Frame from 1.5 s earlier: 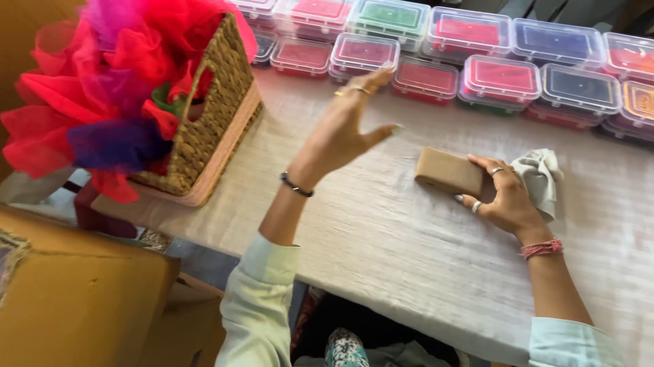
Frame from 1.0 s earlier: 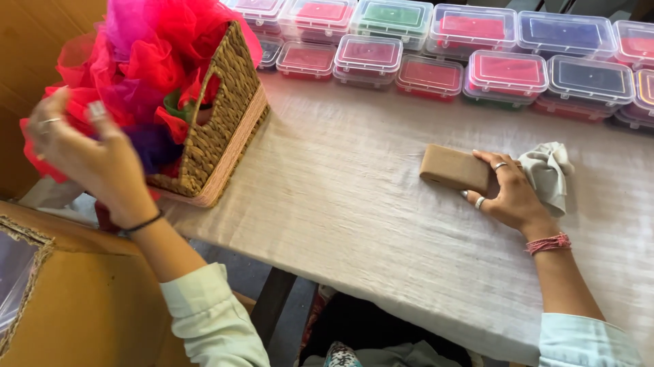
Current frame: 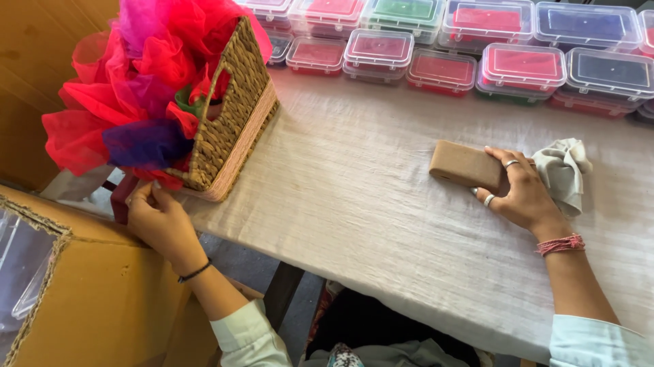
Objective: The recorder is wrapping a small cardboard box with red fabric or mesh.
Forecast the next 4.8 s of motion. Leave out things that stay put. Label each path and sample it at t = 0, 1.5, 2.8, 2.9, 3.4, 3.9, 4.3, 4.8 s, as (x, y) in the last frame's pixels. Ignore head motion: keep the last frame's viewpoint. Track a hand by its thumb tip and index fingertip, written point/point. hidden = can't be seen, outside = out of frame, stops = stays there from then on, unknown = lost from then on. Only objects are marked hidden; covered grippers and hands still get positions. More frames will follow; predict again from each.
red mesh fabric square: hidden (413, 178) (466, 157) (461, 156) (446, 157) (440, 158) (436, 169) (436, 188)
bunch of red, pink and purple mesh fabrics: (143, 87) (203, 71) (203, 71) (203, 71) (203, 71) (148, 74) (155, 79) (153, 85)
left hand: (161, 186)/(159, 181) (336, 89)/(311, 46) (416, 151)/(422, 139) (416, 156)/(420, 147) (198, 92)/(139, 90) (208, 73)/(183, 38) (191, 83)/(166, 75) (182, 61)/(171, 63)
right hand: (476, 195)/(487, 148) (416, 212)/(404, 206) (516, 160)/(509, 158) (524, 160)/(515, 157) (493, 163)/(484, 155) (480, 170)/(470, 163) (469, 184)/(460, 177) (449, 189)/(457, 172)

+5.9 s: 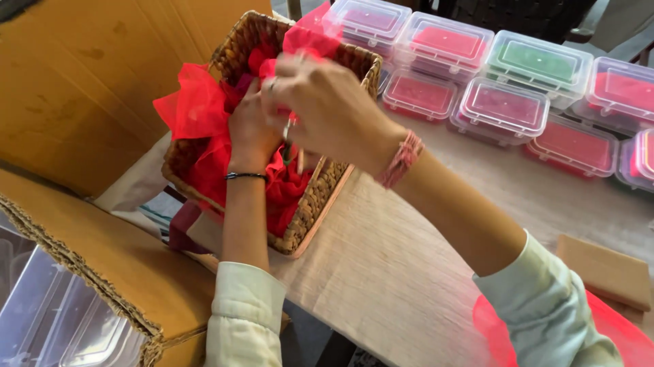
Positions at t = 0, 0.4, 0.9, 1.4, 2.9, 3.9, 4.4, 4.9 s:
small brown cardboard box: (603, 271) (603, 271) (603, 271) (603, 271) (603, 271) (603, 271) (635, 273) (605, 259)
red mesh fabric square: (603, 331) (603, 331) (603, 331) (603, 331) (603, 331) (603, 331) outside (532, 214)
bunch of red, pink and purple mesh fabrics: (240, 138) (260, 120) (263, 148) (259, 130) (240, 109) (323, 111) stops
round cream ribbon spool: hidden hidden (283, 87) (281, 130) hidden (326, 114) stops
left hand: (280, 108)/(275, 83) (269, 105)/(274, 109) (284, 112)/(287, 102) (249, 94)/(266, 100) (326, 96)/(313, 82) (532, 165)/(529, 176) outside (524, 197)/(505, 181)
right hand: (280, 115)/(275, 110) (306, 171)/(298, 160) (304, 67)/(298, 65) (309, 113)/(307, 110) outside (645, 297)/(634, 273) (595, 299)/(638, 247) (584, 284)/(615, 239)

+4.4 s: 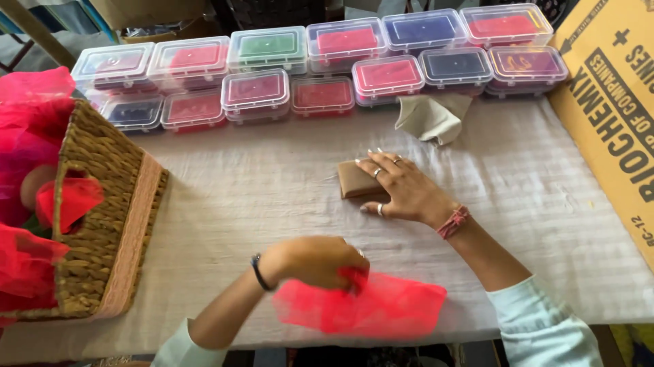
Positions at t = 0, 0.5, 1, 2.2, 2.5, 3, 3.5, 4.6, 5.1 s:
small brown cardboard box: (368, 179) (364, 178) (385, 164) (389, 170) stops
red mesh fabric square: (363, 304) (309, 172) (312, 153) (341, 211) (341, 211) (345, 200) (323, 191) (339, 185) (325, 178)
left hand: (351, 292)/(358, 286) (292, 164)/(286, 156) (312, 194)/(310, 169) (272, 158)/(272, 157) (323, 200)/(277, 145) (281, 178)/(281, 163) (261, 171)/(253, 153) (298, 180)/(290, 185) (245, 167)/(252, 166)
right hand: (363, 212)/(361, 160) (366, 203)/(365, 160) (358, 189)/(369, 144) (377, 166)/(387, 146) (367, 175)/(372, 145) (335, 236)/(327, 224) (354, 197)/(360, 174) (375, 179)/(383, 154) (370, 174)/(374, 176)

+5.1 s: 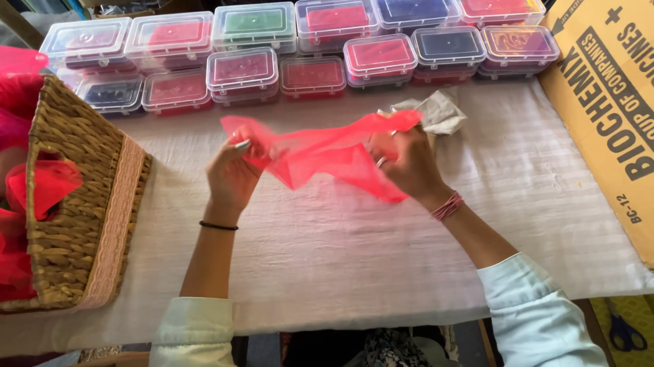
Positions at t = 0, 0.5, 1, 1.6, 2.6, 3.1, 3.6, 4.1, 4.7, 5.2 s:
small brown cardboard box: (396, 148) (396, 148) (396, 148) (399, 136) (480, 126) (444, 119) (413, 138) (417, 146) (386, 129) (366, 154)
red mesh fabric square: (327, 153) (340, 178) (357, 167) (359, 164) (410, 193) (387, 188) (338, 169) (363, 155) (344, 155) (329, 146)
left hand: (240, 141)/(248, 141) (236, 123)/(247, 129) (287, 120)/(272, 91) (295, 165)/(306, 145) (289, 166)/(289, 144) (321, 140)/(325, 115) (262, 135)/(240, 114) (334, 161)/(327, 124) (321, 177)/(283, 125) (264, 133)/(232, 103)
right hand: (373, 150)/(376, 152) (390, 128)/(393, 98) (386, 139)/(393, 113) (407, 154)/(404, 111) (492, 159)/(491, 107) (448, 156)/(454, 104) (405, 165)/(419, 120) (417, 180)/(424, 122) (409, 173)/(379, 111) (379, 181)/(360, 142)

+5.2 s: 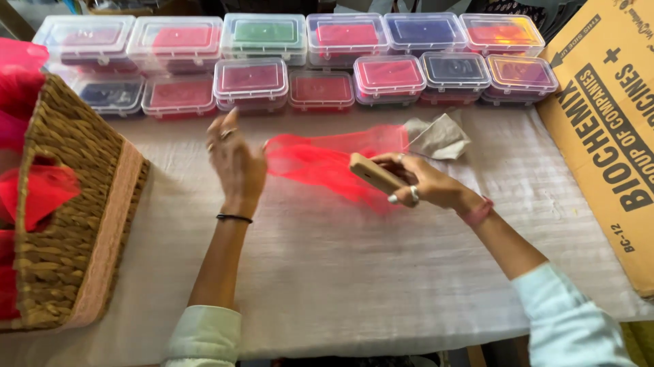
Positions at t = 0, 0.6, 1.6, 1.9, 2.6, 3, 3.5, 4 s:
small brown cardboard box: (380, 175) (393, 162) (337, 170) (335, 170) (340, 173) (357, 193) (354, 187) (354, 187)
red mesh fabric square: (335, 163) (357, 174) (326, 183) (333, 179) (341, 174) (346, 194) (346, 188) (343, 171)
left hand: (270, 146)/(239, 114) (315, 201)/(330, 196) (262, 219)/(274, 179) (308, 189)/(308, 179) (293, 212)/(297, 208) (257, 247)/(268, 238) (308, 138)/(279, 114) (262, 125)/(264, 118)
right hand: (390, 202)/(369, 161) (395, 191)/(393, 147) (351, 195)/(333, 145) (343, 195)/(334, 147) (404, 208)/(394, 201) (414, 244)/(411, 230) (402, 144)/(399, 140) (375, 97)/(372, 93)

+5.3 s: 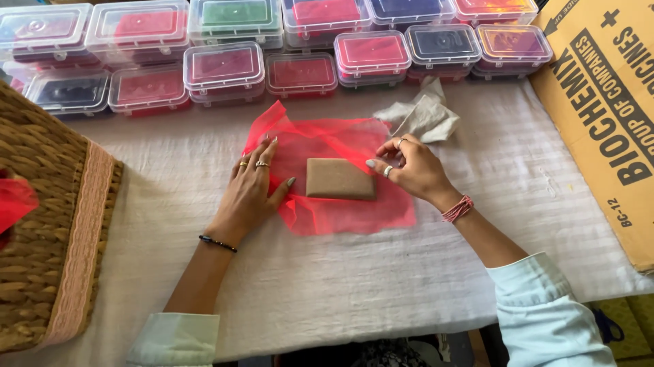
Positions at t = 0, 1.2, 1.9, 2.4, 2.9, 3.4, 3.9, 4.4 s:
small brown cardboard box: (340, 179) (356, 168) (349, 167) (329, 164) (331, 159) (342, 163) (361, 187) (367, 187)
red mesh fabric square: (329, 171) (322, 165) (339, 158) (330, 156) (332, 161) (343, 153) (358, 171) (358, 176)
left hand: (292, 182)/(273, 138) (264, 190)/(280, 160) (307, 219)/(314, 215) (301, 227)/(304, 218) (287, 224)/(292, 193) (289, 208)/(285, 203) (311, 208)/(310, 203) (293, 181)/(285, 183)
right hand: (373, 165)/(382, 156) (356, 190)/(346, 161) (359, 192)/(339, 143) (338, 187)/(318, 141) (357, 224)/(343, 172) (408, 189)/(407, 187) (407, 188)/(406, 187) (416, 153)/(419, 157)

